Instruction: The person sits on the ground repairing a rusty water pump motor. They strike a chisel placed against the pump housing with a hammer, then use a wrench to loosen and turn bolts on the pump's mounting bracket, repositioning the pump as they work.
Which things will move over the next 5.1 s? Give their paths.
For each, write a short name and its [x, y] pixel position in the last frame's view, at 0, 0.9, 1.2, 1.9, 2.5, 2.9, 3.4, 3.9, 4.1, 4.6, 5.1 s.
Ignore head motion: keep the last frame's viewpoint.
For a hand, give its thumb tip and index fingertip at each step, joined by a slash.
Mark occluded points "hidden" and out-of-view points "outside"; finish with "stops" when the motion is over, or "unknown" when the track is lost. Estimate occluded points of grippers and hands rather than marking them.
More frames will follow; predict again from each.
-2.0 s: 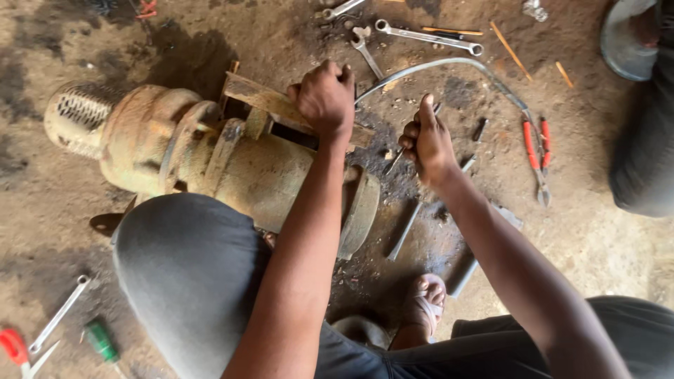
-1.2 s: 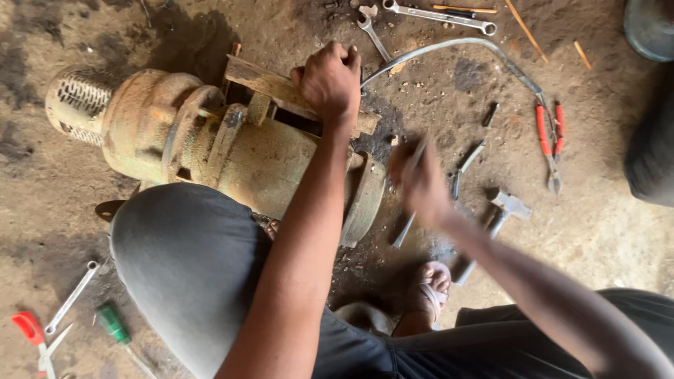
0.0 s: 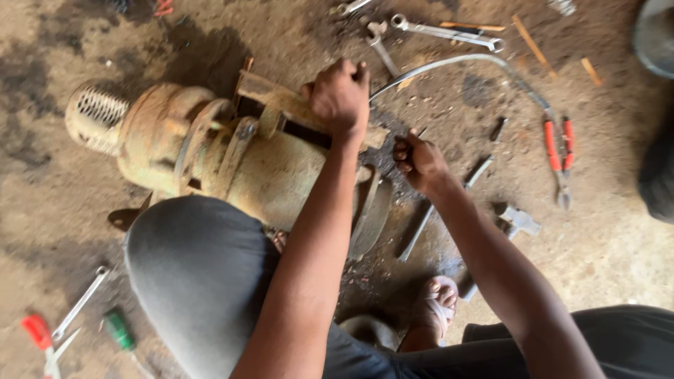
thin dark metal wrench: [409, 151] [376, 225] [412, 193] [404, 147] [400, 142] [404, 148] [411, 229] [407, 149] [406, 146] [388, 214] [428, 186]
right hand: [408, 122]/[395, 135] [376, 208]/[388, 232] [413, 175]/[401, 170] [409, 128]/[402, 141] [399, 125]/[397, 140] [406, 135]/[399, 150] [400, 205]/[397, 201] [414, 126]/[410, 147] [411, 123]/[409, 146] [384, 209]/[382, 192] [426, 180]/[415, 182]

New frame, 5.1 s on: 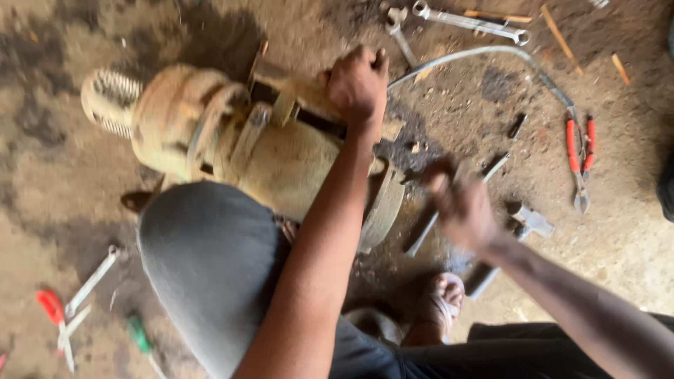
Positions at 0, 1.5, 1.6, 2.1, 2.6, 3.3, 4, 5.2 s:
thin dark metal wrench: [442, 181] [453, 139] [448, 131] [418, 142] [420, 141] [442, 152] [406, 198] [399, 208]
right hand: [440, 175]/[429, 177] [465, 122]/[446, 143] [464, 105]/[446, 129] [427, 118]/[415, 140] [422, 129]/[411, 143] [449, 148]/[434, 159] [401, 182]/[401, 187] [385, 212]/[385, 208]

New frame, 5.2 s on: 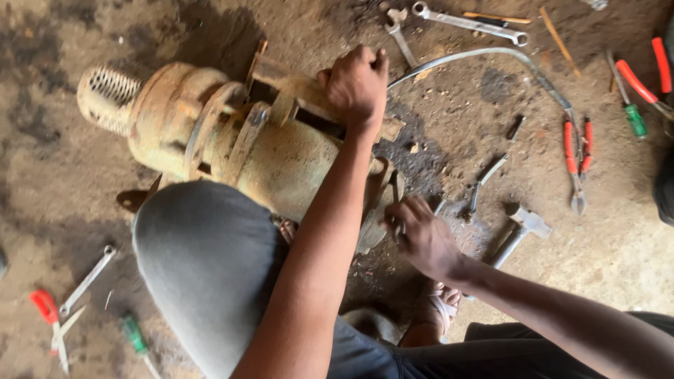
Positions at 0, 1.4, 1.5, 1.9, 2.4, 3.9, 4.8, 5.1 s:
thin dark metal wrench: [398, 208] [457, 133] [459, 120] [419, 141] [415, 144] [431, 135] [417, 140] [388, 220]
right hand: [384, 213]/[384, 209] [468, 121]/[449, 147] [476, 93]/[451, 119] [428, 116]/[416, 144] [424, 118]/[412, 142] [424, 120]/[420, 134] [424, 115]/[412, 131] [399, 228]/[391, 236]

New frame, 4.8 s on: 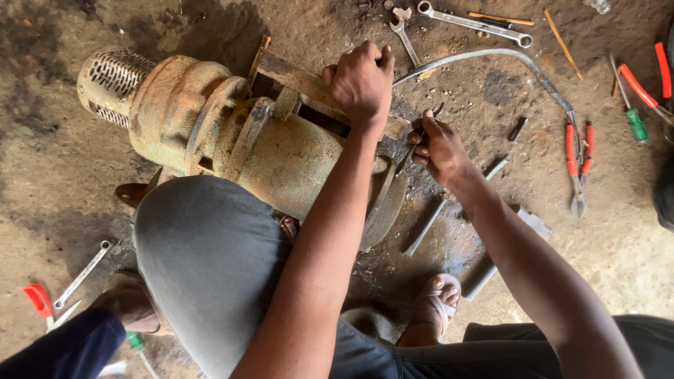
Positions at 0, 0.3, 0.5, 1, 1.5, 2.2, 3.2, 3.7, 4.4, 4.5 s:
thin dark metal wrench: [419, 140] [388, 220] [410, 221] [423, 140] [417, 140] [450, 131] [399, 204] [441, 134] [398, 207] [421, 211]
right hand: [426, 114]/[414, 130] [399, 227]/[391, 235] [415, 230]/[411, 222] [429, 117]/[417, 138] [423, 117]/[413, 137] [444, 123]/[434, 139] [402, 184]/[386, 180] [448, 109]/[436, 132] [386, 218]/[387, 212] [411, 195]/[399, 198]

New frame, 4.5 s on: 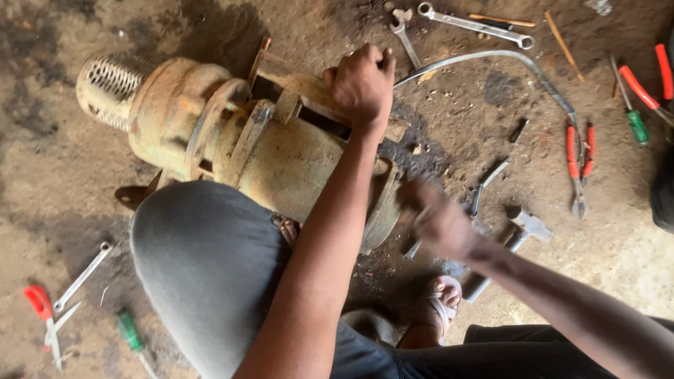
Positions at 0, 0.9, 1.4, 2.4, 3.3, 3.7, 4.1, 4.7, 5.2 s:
thin dark metal wrench: [421, 214] [426, 168] [456, 132] [404, 219] [396, 202] [448, 132] [422, 142] [447, 187] [420, 143]
right hand: [412, 198]/[400, 200] [410, 179]/[406, 180] [468, 109]/[445, 131] [390, 230]/[394, 219] [401, 200]/[390, 207] [451, 115]/[437, 137] [428, 116]/[419, 139] [437, 173]/[429, 176] [429, 115]/[414, 138]

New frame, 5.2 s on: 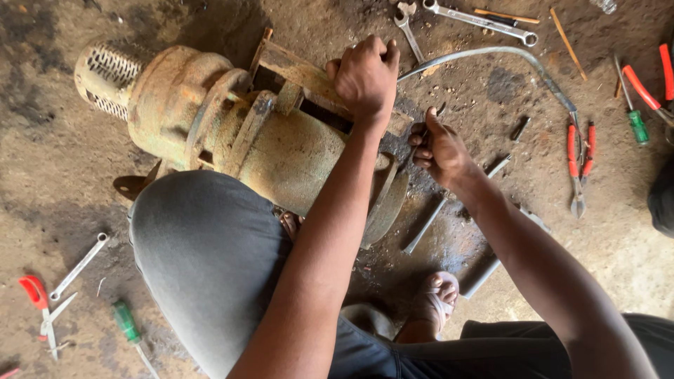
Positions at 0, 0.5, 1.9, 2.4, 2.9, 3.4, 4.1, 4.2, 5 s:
thin dark metal wrench: [421, 139] [415, 255] [388, 164] [390, 151] [381, 153] [438, 174] stops
left hand: [392, 44]/[381, 57] [393, 42]/[382, 57] [369, 55]/[361, 58] [368, 52]/[359, 61] [367, 50]/[358, 58] [362, 44]/[354, 52] [354, 40]/[345, 52] stops
right hand: [431, 111]/[416, 133] [387, 265]/[399, 262] [380, 172]/[382, 170] [373, 173]/[379, 166] [375, 177]/[385, 170] [432, 185]/[438, 177] [422, 212]/[409, 211] [424, 209]/[413, 207] [418, 205]/[421, 205]

